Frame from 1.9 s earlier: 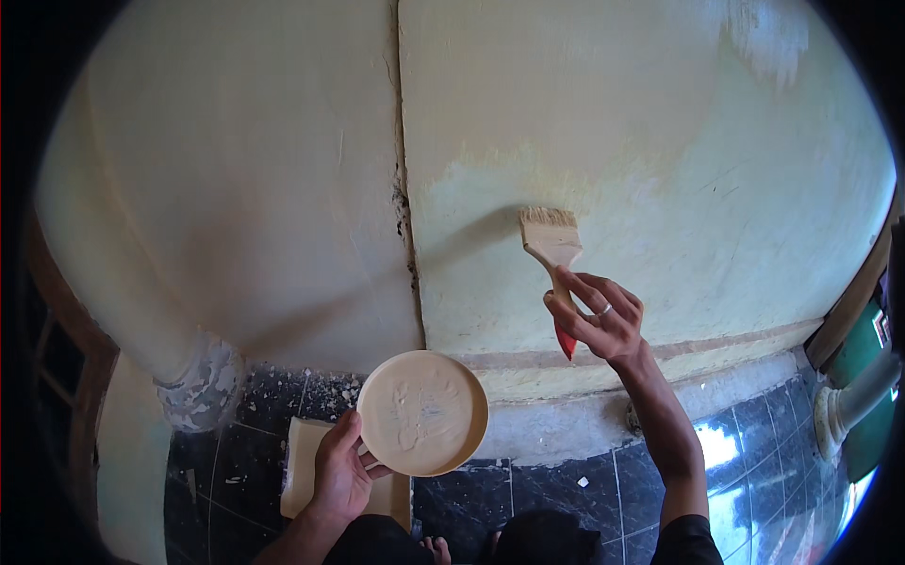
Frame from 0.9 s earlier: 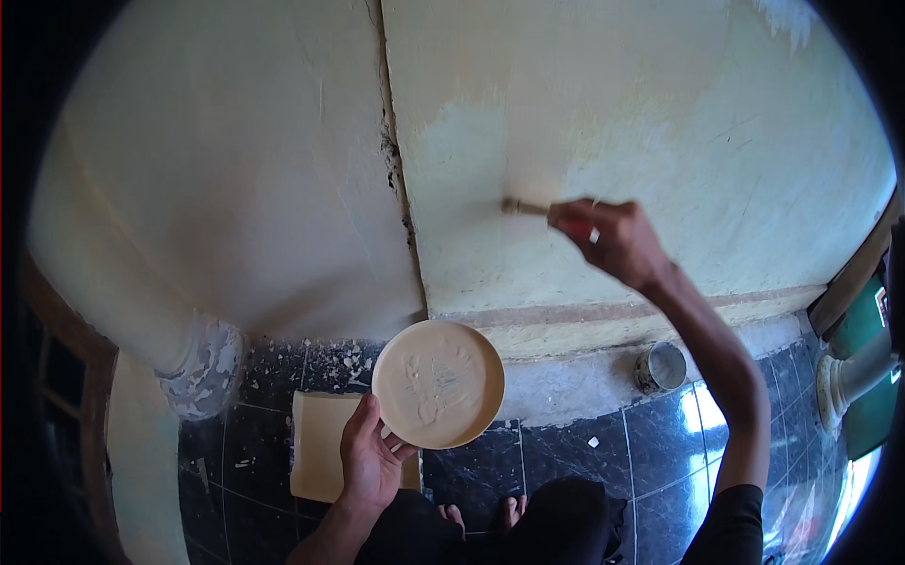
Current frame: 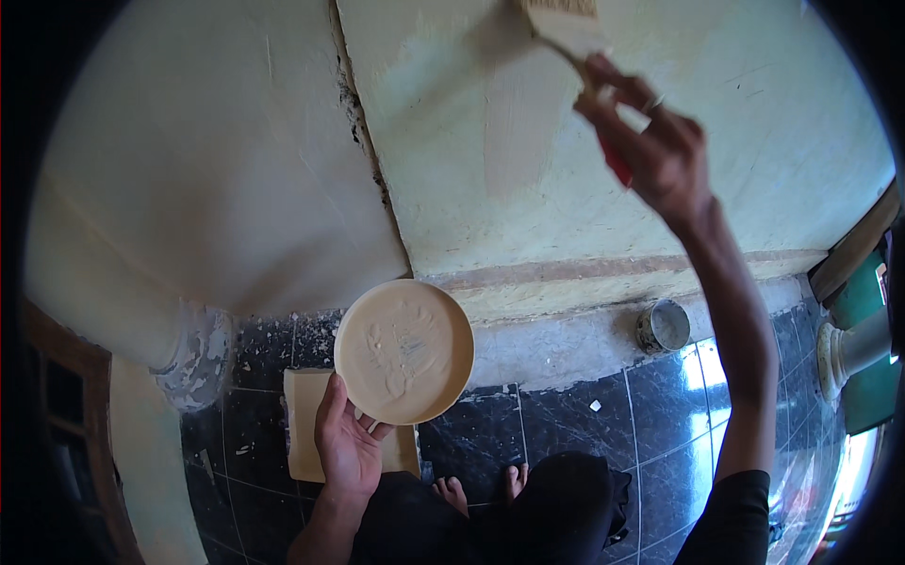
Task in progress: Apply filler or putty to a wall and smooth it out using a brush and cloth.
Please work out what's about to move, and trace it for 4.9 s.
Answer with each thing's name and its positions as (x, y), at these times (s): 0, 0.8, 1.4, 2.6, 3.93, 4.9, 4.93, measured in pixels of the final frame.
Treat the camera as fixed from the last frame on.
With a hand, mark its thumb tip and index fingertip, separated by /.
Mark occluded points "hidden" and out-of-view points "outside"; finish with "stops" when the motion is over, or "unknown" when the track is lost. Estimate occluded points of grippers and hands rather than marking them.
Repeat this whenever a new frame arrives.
wide paintbrush with red-tipped handle: (585, 68) (531, 216) (600, 116) (665, 11) (574, 165) (528, 282) (530, 269)
round shallow dish of beige filler: (404, 352) (387, 350) (393, 347) (399, 346) (384, 349) stops
left hand: (332, 382)/(358, 363) (316, 387)/(338, 366) (322, 380)/(347, 362) (327, 382)/(355, 361) (312, 389)/(337, 366) stops
right hand: (601, 118)/(583, 102) (539, 243)/(533, 248) (607, 166)/(598, 160) (620, 10)/outside (582, 218)/(574, 225) (536, 304)/(526, 305) (543, 293)/(533, 293)

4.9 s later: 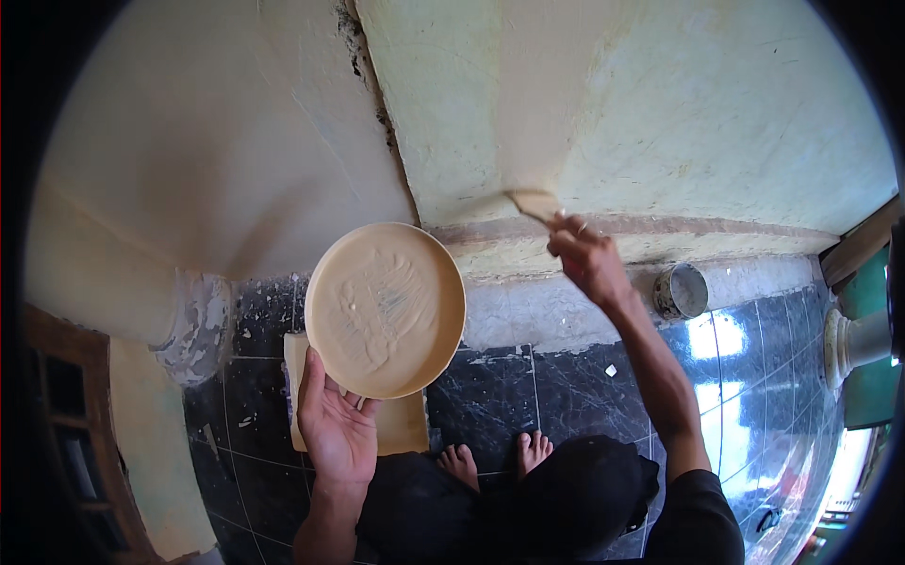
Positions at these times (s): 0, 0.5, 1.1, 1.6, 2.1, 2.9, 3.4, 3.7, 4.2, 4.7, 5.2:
wide paintbrush with red-tipped handle: (552, 220) (549, 235) (485, 307) (520, 280) (470, 385) (525, 280) (547, 195) (474, 189) (464, 192) (536, 150) (510, 133)
round shallow dish of beige filler: (385, 311) (391, 309) (442, 321) (444, 319) (434, 319) (427, 314) (365, 299) (368, 298) (376, 297) stops
left hand: (305, 358)/(331, 330) (310, 355)/(334, 327) (370, 337)/(389, 319) (372, 334)/(393, 321) (370, 335)/(389, 323) (363, 337)/(378, 319) (316, 345)/(328, 321) (317, 344)/(331, 322) (323, 342)/(337, 320) unknown
right hand: (565, 247)/(554, 247) (566, 250)/(558, 253) (514, 293)/(541, 264) (549, 289)/(579, 262) (512, 406)/(492, 418) (572, 281)/(578, 263) (576, 206)/(586, 192) (490, 203)/(493, 192) (490, 210)/(485, 205) (533, 191)/(527, 191) (541, 164)/(530, 158)

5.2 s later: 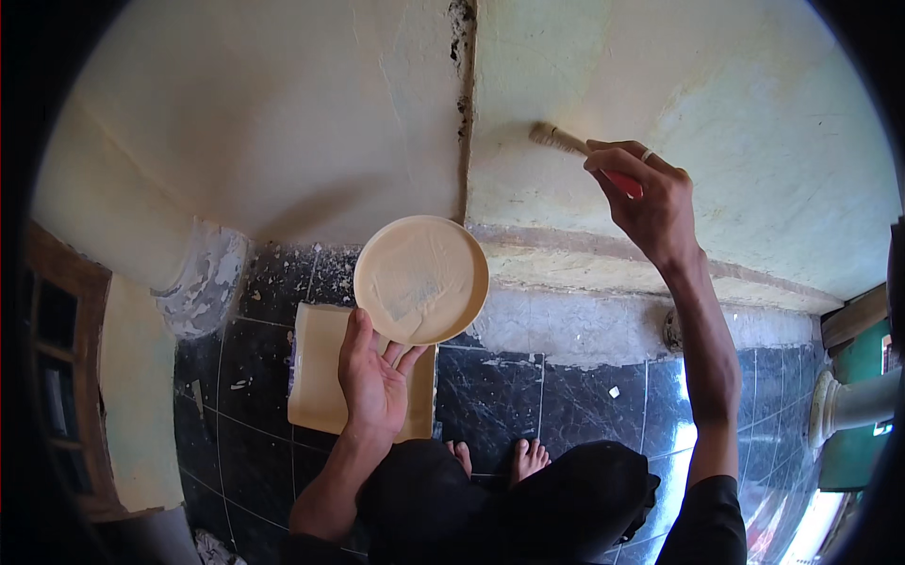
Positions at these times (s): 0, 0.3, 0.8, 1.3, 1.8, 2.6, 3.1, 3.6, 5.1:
wide paintbrush with red-tipped handle: (583, 150) (553, 217) (608, 156) (573, 119) (522, 118) (503, 170) (503, 137) (578, 28) (587, 230)
round shallow dish of beige filler: (421, 280) (419, 281) (416, 280) (412, 280) (370, 271) (369, 261) (360, 264) (369, 267) (388, 277)
left hand: (360, 315)/(377, 295) (356, 317)/(375, 296) (353, 317)/(372, 296) (348, 318)/(369, 297) (314, 322)/(331, 299) (314, 316)/(334, 292) (307, 321)/(323, 294) (314, 321)/(329, 295) (327, 323)/(343, 300)
right hand: (604, 183)/(597, 176) (568, 242)/(557, 246) (606, 213)/(603, 226) (567, 189)/(568, 198) (551, 174)/(540, 173) (517, 213)/(504, 216) (519, 193)/(512, 205) (592, 99)/(578, 104) (598, 256)/(589, 261)

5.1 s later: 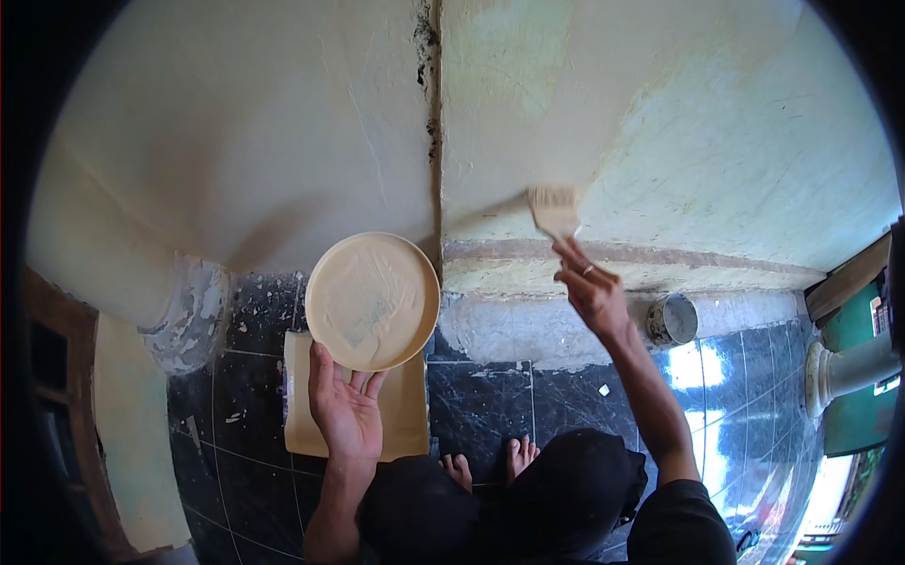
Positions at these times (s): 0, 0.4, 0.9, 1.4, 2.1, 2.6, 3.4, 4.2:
wide paintbrush with red-tipped handle: (560, 237) (595, 271) (596, 265) (500, 288) (465, 338) (468, 361) (507, 298) (606, 132)
round shallow dish of beige filler: (372, 301) (379, 297) (417, 304) (455, 314) (446, 319) (441, 320) (444, 317) (431, 314)
left hand: (318, 350)/(330, 326) (323, 343)/(337, 322) (353, 334)/(369, 315) (385, 333)/(403, 317) (383, 335)/(397, 320) (380, 337)/(394, 323) (381, 336)/(394, 322) (366, 339)/(381, 324)
right hand: (573, 261)/(565, 267) (603, 290)/(608, 284) (645, 256)/(649, 248) (547, 244)/(552, 236) (488, 380)/(487, 380) (492, 382)/(495, 383) (543, 300)/(520, 277) (639, 161)/(617, 130)

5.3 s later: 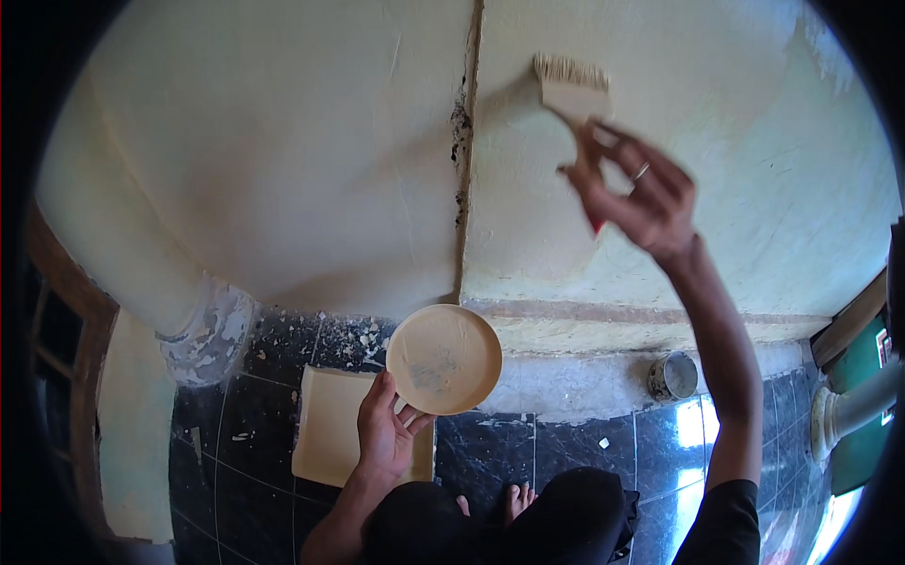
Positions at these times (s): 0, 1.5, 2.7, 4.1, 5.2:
wide paintbrush with red-tipped handle: (583, 130) (505, 112) (634, 29) (496, 251) (530, 292)
round shallow dish of beige filler: (444, 359) (438, 356) (437, 357) (421, 350) (402, 347)
left hand: (386, 376)/(401, 367) (381, 376)/(397, 364) (380, 376)/(395, 367) (366, 375)/(382, 362) (347, 378)/(361, 363)
right hand: (573, 166)/(573, 169) (507, 137)/(500, 124) (635, 81)/(623, 62) (509, 252)/(493, 241) (537, 295)/(515, 292)

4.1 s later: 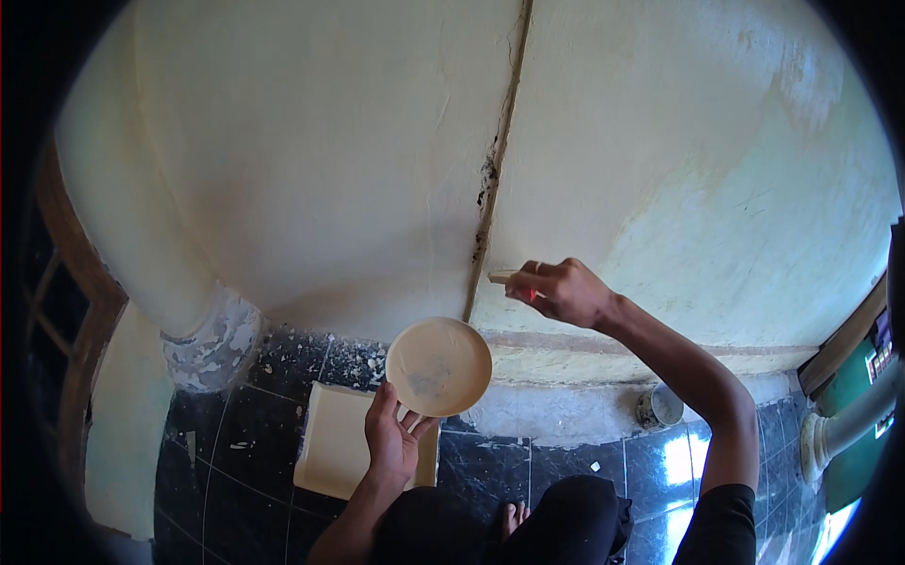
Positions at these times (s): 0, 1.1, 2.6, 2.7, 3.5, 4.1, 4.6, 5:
wide paintbrush with red-tipped handle: (512, 281) (536, 318) (725, 180) (724, 181) (617, 307) (553, 386) (558, 400) (550, 409)
round shallow dish of beige filler: (438, 366) (420, 363) (427, 368) (427, 368) (427, 370) (430, 369) (457, 401) (490, 434)
left hand: (389, 384)/(401, 375) (370, 386)/(381, 376) (380, 387)/(395, 380) (380, 387)/(394, 380) (377, 388)/(394, 381) (383, 385)/(399, 379) (411, 398)/(422, 394) (446, 431)/(456, 427)
right hand: (522, 282)/(510, 272) (541, 322)/(523, 318) (701, 228)/(695, 221) (714, 216)/(707, 208) (617, 335)/(610, 329) (586, 382)/(577, 383) (598, 383)/(590, 384) (584, 389)/(586, 382)

